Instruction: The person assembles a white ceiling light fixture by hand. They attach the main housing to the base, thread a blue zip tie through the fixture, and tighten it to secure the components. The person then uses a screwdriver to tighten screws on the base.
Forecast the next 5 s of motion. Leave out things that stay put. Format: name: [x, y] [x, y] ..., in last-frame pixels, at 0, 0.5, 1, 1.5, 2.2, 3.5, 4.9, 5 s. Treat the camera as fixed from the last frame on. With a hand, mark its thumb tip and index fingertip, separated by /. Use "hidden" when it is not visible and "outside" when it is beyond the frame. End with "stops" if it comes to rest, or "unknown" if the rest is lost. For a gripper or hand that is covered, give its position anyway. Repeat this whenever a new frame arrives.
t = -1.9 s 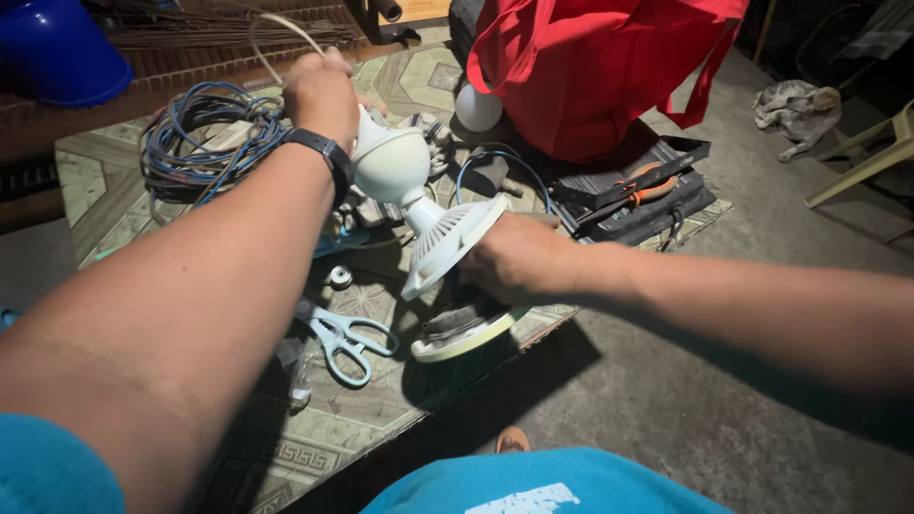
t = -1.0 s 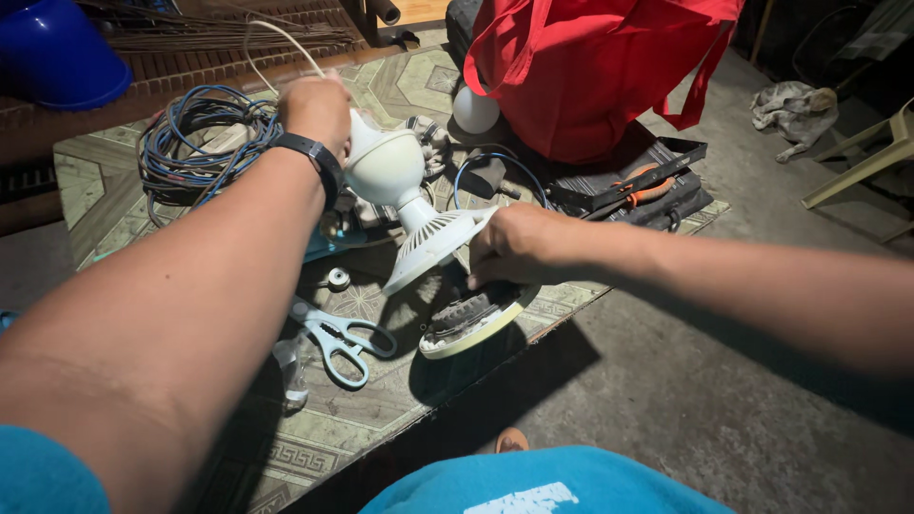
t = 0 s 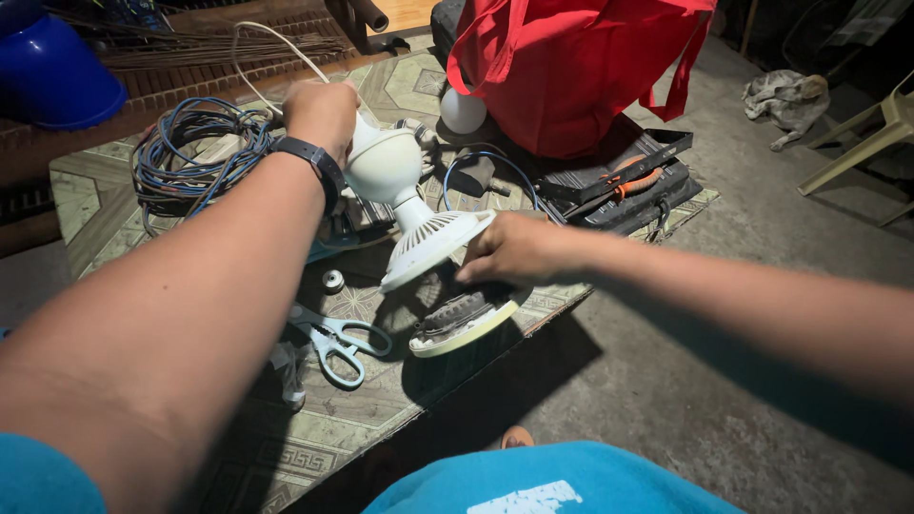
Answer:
white ceiling fixture with vented housing and cream base: [424, 233] [423, 241] [434, 238] [435, 246] [436, 251] [424, 250] [435, 238] [433, 234]
left hand: [349, 85]/[346, 95] [324, 72]/[333, 92] [350, 77]/[356, 93] [355, 52]/[366, 78] [347, 24]/[369, 50] [336, 59]/[354, 83] [351, 85]/[362, 93] [348, 84]/[361, 94]
right hand: [467, 280]/[469, 280] [458, 289]/[455, 278] [470, 290]/[469, 287] [455, 303]/[443, 280] [467, 296]/[447, 284] [469, 297]/[447, 287] [454, 268]/[443, 268] [449, 259]/[434, 260]

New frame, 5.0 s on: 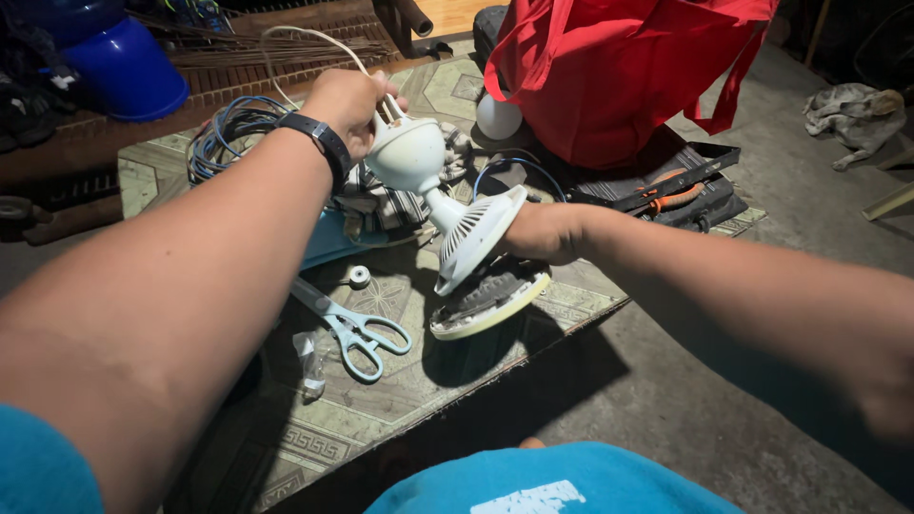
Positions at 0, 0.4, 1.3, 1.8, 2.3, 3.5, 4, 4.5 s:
white ceiling fixture with vented housing and cream base: [458, 228] [450, 223] [449, 214] [450, 208] [460, 200] [452, 216] [458, 217] [446, 208]
left hand: [382, 76]/[394, 86] [372, 66]/[381, 86] [368, 91]/[381, 87] [430, 117]/[405, 119] [472, 211]/[463, 181] [409, 234]/[398, 244] [463, 223]/[447, 250] [462, 240]/[457, 245]
right hand: [474, 254]/[459, 254] [469, 244]/[451, 256] [479, 260]/[456, 243] [479, 243]/[458, 238] [484, 236]/[467, 237] [534, 258]/[519, 249] [531, 256]/[514, 250] [534, 255]/[507, 244]

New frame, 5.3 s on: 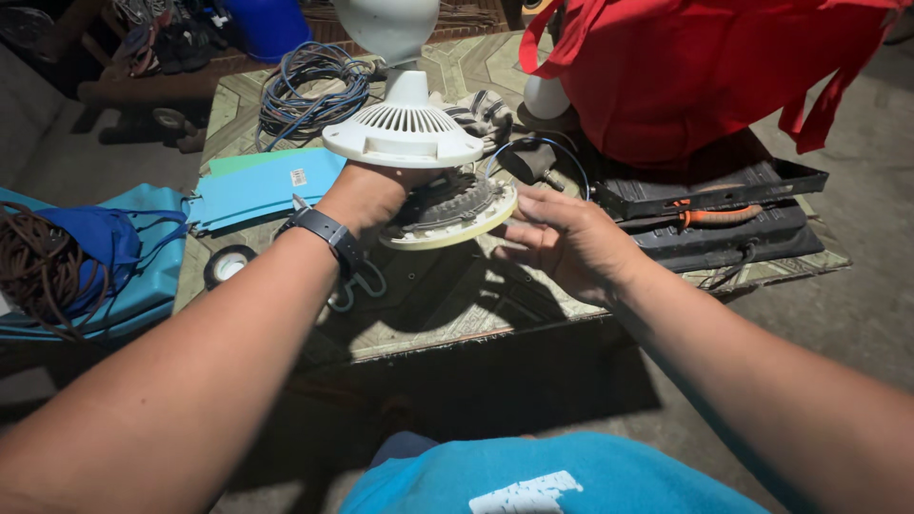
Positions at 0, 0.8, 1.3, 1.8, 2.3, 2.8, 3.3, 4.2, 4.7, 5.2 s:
white ceiling fixture with vented housing and cream base: [407, 131] [437, 163] [427, 127] [417, 113] [401, 117] [403, 120] [406, 122] [431, 138] [417, 111] [413, 95]
thin blue plastic ring: [540, 173] [540, 173] [587, 178] [594, 151] [586, 110] [795, 42] [513, 121] [482, 147] [446, 123] [436, 123]
left hand: [442, 166]/[445, 146] [442, 201]/[452, 191] [462, 151]/[463, 138] [442, 129]/[454, 127] [421, 116]/[440, 117] [410, 122]/[426, 108] [403, 125]/[422, 112] [428, 131]/[452, 124] [414, 93]/[433, 87] [406, 69]/[427, 69]
right hand: [528, 202]/[508, 191] [519, 207]/[496, 219] [541, 215]/[551, 190] [604, 131]/[599, 123] [648, 68]/[646, 74] [652, 75]/[648, 79] [553, 94]/[551, 94] [519, 122]/[511, 104] [480, 158]/[484, 89] [479, 157]/[473, 123]

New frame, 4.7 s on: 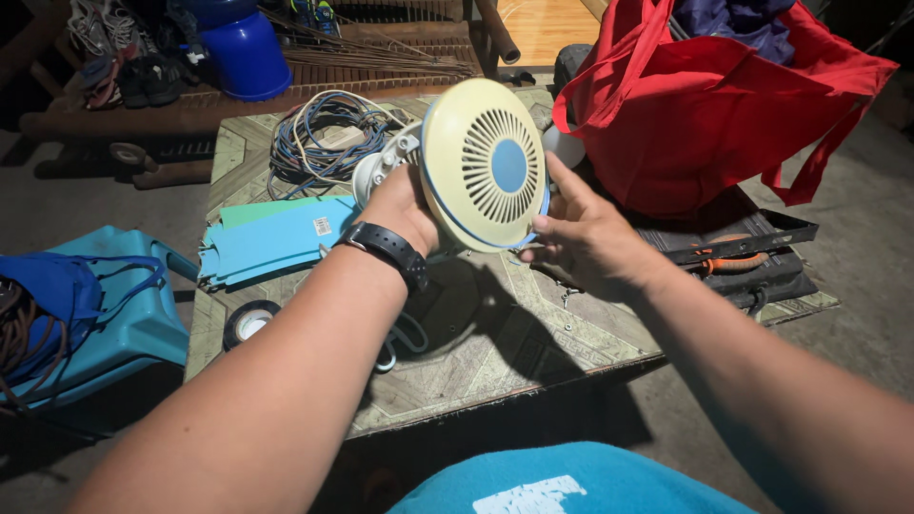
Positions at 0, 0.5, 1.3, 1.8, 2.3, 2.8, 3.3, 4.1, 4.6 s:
white ceiling fixture with vented housing and cream base: [450, 168] [451, 155] [446, 182] [444, 172] [447, 168] [448, 201] [452, 226] [468, 251] [479, 247]
thin blue plastic ring: [486, 183] [475, 183] [519, 205] [520, 223] [512, 230] [492, 259] [494, 290] [488, 308] [486, 300]
left hand: [448, 152]/[467, 146] [445, 131]/[467, 131] [488, 179]/[489, 175] [495, 186]/[497, 178] [485, 198]/[489, 189] [466, 238]/[473, 225] [467, 261]/[470, 254] [458, 284]/[454, 274] [451, 259]/[454, 255]
right hand: [532, 222]/[528, 154] [532, 221]/[515, 184] [593, 167]/[508, 206] [582, 145]/[514, 188] [542, 158]/[517, 180] [531, 230]/[525, 233] [531, 250]/[524, 257] [531, 281]/[529, 274] [534, 278]/[530, 277]

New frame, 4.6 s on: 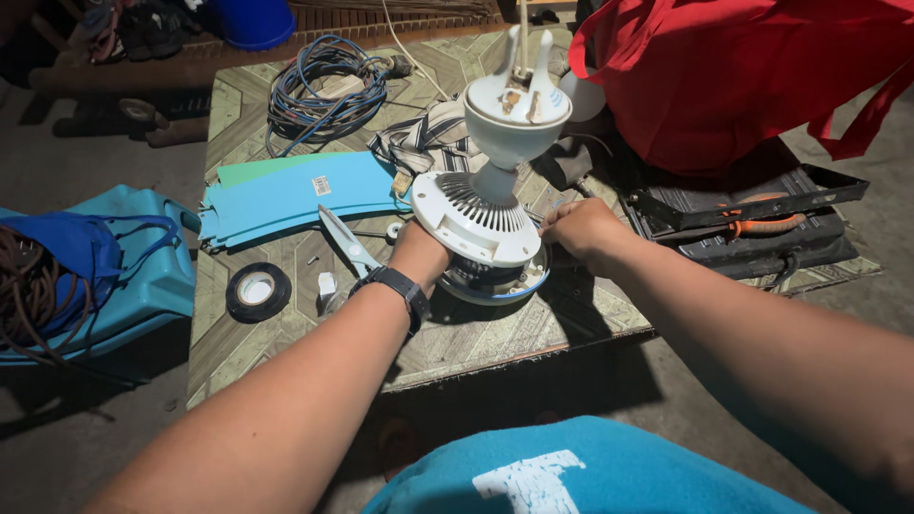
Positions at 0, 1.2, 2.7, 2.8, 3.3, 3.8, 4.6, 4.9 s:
white ceiling fixture with vented housing and cream base: [486, 204] [490, 211] [467, 209] [464, 202] [447, 148] [433, 132] [450, 140] [448, 148]
thin blue plastic ring: [493, 261] [493, 270] [497, 256] [500, 252] [507, 254] [571, 174] [545, 200] [545, 200]
left hand: [455, 218]/[458, 213] [438, 228]/[433, 229] [473, 244]/[478, 232] [475, 234]/[478, 223] [474, 174]/[473, 167] [468, 146]/[466, 140] [478, 162]/[477, 151] [474, 176]/[474, 166]
right hand: [543, 237]/[540, 236] [544, 242]/[542, 239] [557, 242]/[544, 246] [555, 243]/[545, 246] [562, 238]/[560, 242] [622, 189]/[618, 182] [569, 195]/[568, 174] [568, 187]/[580, 156]

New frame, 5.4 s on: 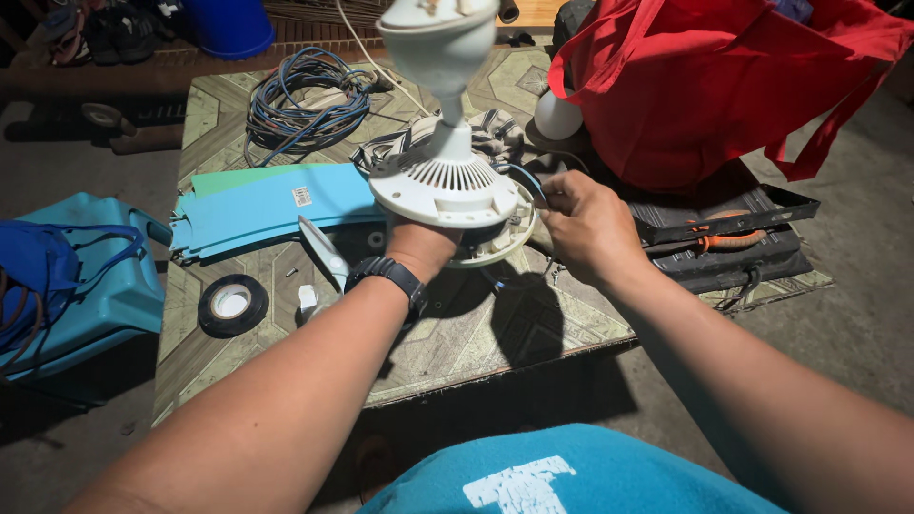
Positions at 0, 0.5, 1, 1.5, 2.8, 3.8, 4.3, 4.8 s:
white ceiling fixture with vented housing and cream base: [447, 174] [463, 183] [467, 228] [469, 237] [470, 240] stops
thin blue plastic ring: [511, 224] [488, 228] [481, 266] [482, 275] stops
left hand: [465, 210]/[464, 194] [475, 222]/[473, 209] [474, 274]/[471, 257] [459, 276]/[455, 263] [437, 248]/[424, 238] [429, 243]/[419, 231] [425, 234]/[419, 236] [428, 234]/[424, 234]
right hand: [544, 214]/[543, 190] [537, 211]/[535, 207] [528, 251]/[536, 248] [532, 263]/[534, 262] [526, 275]/[530, 272] [525, 272]/[530, 275] [527, 266]/[522, 274] [524, 265]/[524, 266]

